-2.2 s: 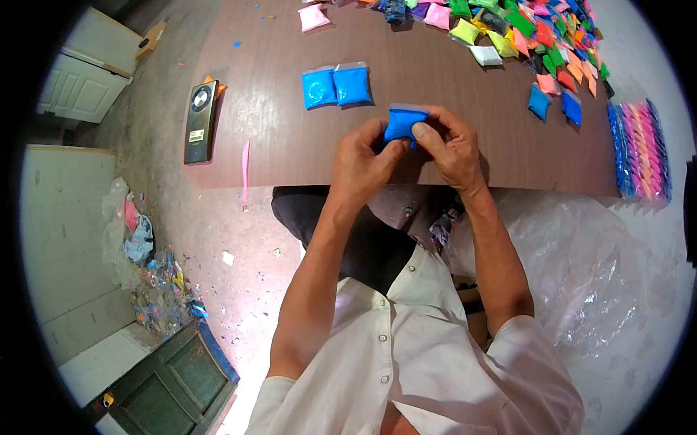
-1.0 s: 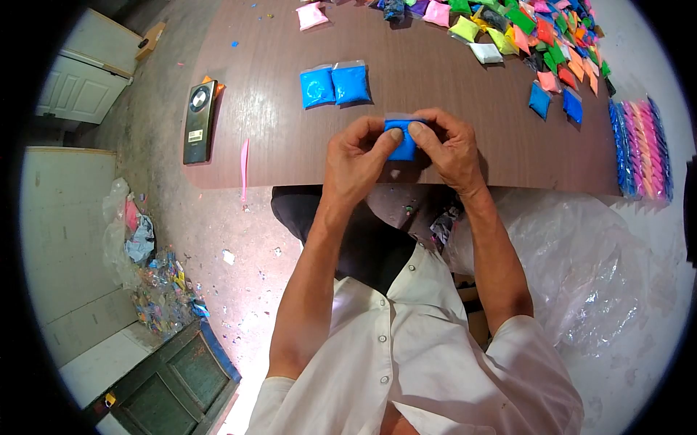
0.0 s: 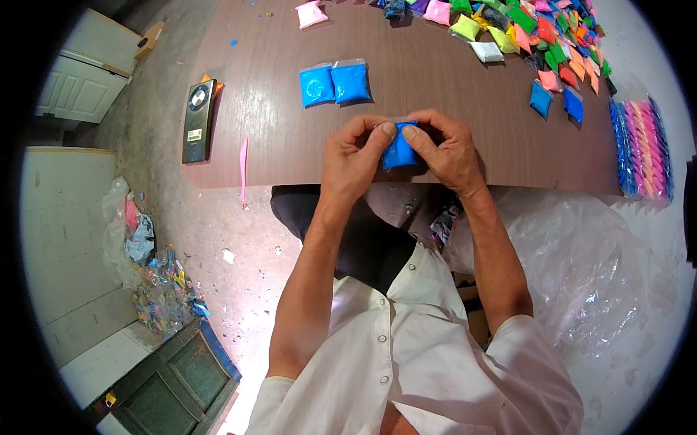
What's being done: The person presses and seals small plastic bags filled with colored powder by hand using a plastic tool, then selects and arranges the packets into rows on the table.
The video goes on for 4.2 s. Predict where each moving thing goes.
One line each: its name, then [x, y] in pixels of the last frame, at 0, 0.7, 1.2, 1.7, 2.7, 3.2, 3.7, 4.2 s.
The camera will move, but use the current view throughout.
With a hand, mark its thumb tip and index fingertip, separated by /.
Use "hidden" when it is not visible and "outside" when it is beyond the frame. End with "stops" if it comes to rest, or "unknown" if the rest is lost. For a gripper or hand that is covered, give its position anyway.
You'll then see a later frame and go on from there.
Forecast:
large blue powder packet: [400, 147] [403, 133] [399, 132] [394, 132] [375, 113] [374, 108] [379, 109] [381, 115]
left hand: [391, 126]/[392, 125] [407, 133]/[405, 132] [418, 144]/[407, 130] [415, 141]/[407, 132] [387, 124]/[379, 117] [385, 112]/[381, 112] [380, 108]/[376, 110] [369, 107]/[369, 108]
right hand: [407, 133]/[404, 126] [416, 121]/[413, 117] [418, 124]/[415, 122] [412, 122]/[406, 119] [395, 92]/[388, 95] [389, 92]/[381, 94] [388, 95]/[383, 98] [388, 98]/[387, 99]

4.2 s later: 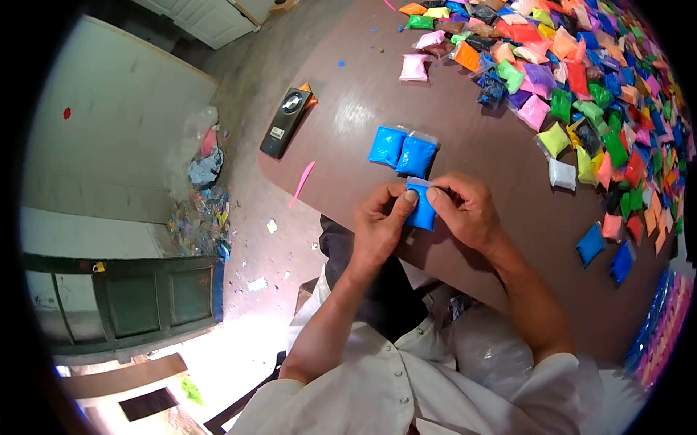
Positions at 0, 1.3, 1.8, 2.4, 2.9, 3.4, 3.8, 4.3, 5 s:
large blue powder packet: [420, 206] [420, 213] [420, 198] [422, 191] [425, 190] [422, 194] [424, 193] [425, 198] [425, 203]
left hand: [413, 194]/[416, 192] [417, 197]/[422, 194] [421, 199]/[426, 187] [424, 204]/[425, 195] [429, 205]/[427, 194] [434, 210]/[430, 192] [433, 206]/[429, 193] [428, 201]/[429, 199] [423, 198]/[426, 202]

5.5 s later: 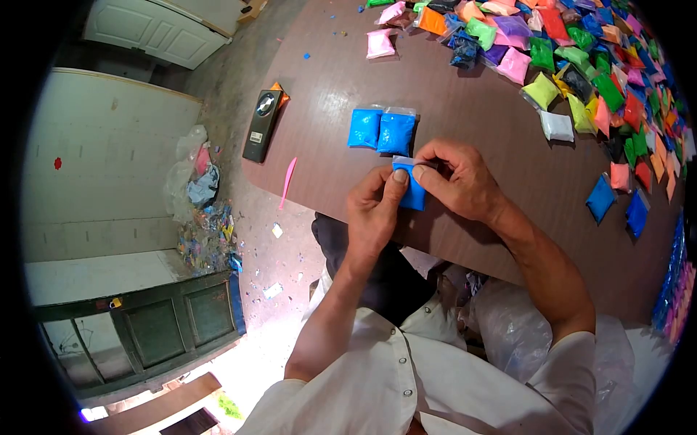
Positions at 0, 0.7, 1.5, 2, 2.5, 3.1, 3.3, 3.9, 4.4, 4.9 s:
large blue powder packet: [411, 185] [411, 187] [418, 178] [441, 191] [434, 194] [412, 217] stops
pink plastic tool: [288, 183] [288, 183] [288, 183] [288, 183] [289, 180] [324, 203] [383, 220] [395, 190] [402, 188] [391, 196]
left hand: [402, 175]/[409, 173] [399, 173]/[405, 171] [413, 188]/[412, 177] [383, 221]/[380, 200] [284, 202]/[278, 192] [307, 219]/[306, 211] [357, 235]/[358, 223] [378, 199]/[374, 200] [386, 196]/[379, 197] [376, 208]/[369, 210]
right hand: [419, 173]/[421, 171] [422, 176]/[424, 174] [430, 168]/[431, 163] [453, 180]/[460, 166] [434, 226]/[445, 199] [426, 245]/[421, 228] [426, 246]/[421, 233] [426, 245]/[422, 236] stops

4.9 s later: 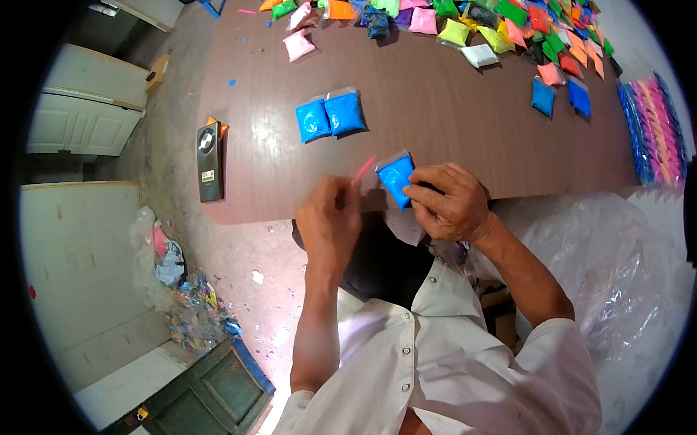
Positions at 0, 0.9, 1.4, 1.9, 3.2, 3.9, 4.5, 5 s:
large blue powder packet: [396, 179] [397, 181] [397, 183] [398, 184] [408, 165] stops
pink plastic tool: [363, 170] [381, 151] [365, 168] [359, 179] [325, 180] [279, 165] [275, 163] [274, 162]
left hand: [355, 182]/[349, 187] [373, 157]/[367, 162] [355, 180]/[351, 183] [352, 192]/[345, 196] [319, 191]/[318, 189] [275, 175]/[275, 174] [273, 176]/[271, 173] [272, 174]/[268, 173]
right hand: [419, 197]/[412, 189] [421, 201]/[412, 193] [420, 200]/[413, 192] [418, 203]/[412, 192] [420, 173]/[418, 156] [408, 198]/[407, 159] [406, 212]/[411, 152] [413, 209]/[413, 157]

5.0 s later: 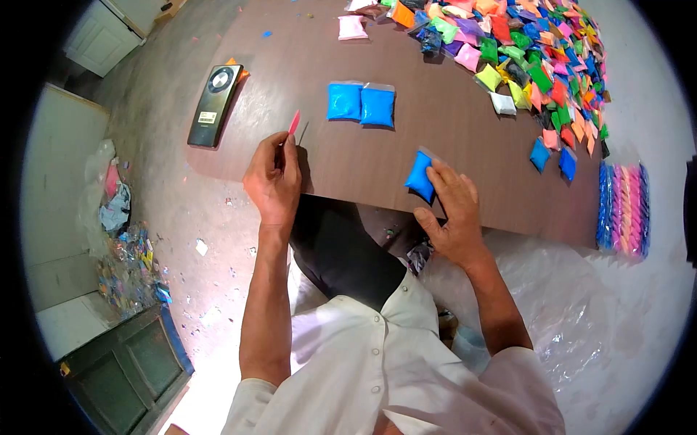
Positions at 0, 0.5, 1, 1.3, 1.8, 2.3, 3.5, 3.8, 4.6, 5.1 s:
large blue powder packet: [423, 176] [426, 170] [426, 172] [425, 146] [404, 111] hidden [405, 114] stops
right hand: [415, 215]/[430, 168] [412, 208]/[426, 167] [418, 205]/[432, 168] [428, 167]/[431, 142] [409, 129]/[411, 105] [348, 118]/[349, 93] [399, 140]/[413, 102] [406, 130]/[415, 111] [430, 120]/[436, 111] [436, 121]/[438, 117]

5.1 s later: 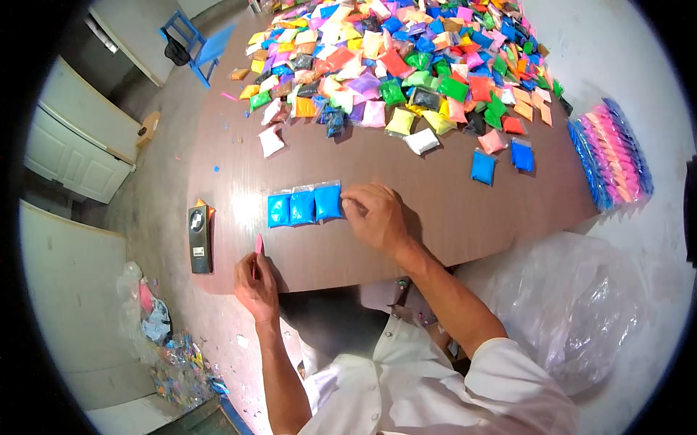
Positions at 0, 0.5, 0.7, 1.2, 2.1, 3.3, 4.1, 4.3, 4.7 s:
small blue powder packet: hidden hidden hidden hidden hidden [362, 194] [377, 195] [417, 187] [468, 168]
right hand: [348, 203]/[349, 198] [346, 204]/[347, 199] [347, 200]/[347, 195] [350, 113]/[356, 83] [314, 86]/[313, 79] [370, 198]/[373, 202] [388, 197]/[391, 186] [428, 190]/[433, 181] [482, 186]/[491, 173]

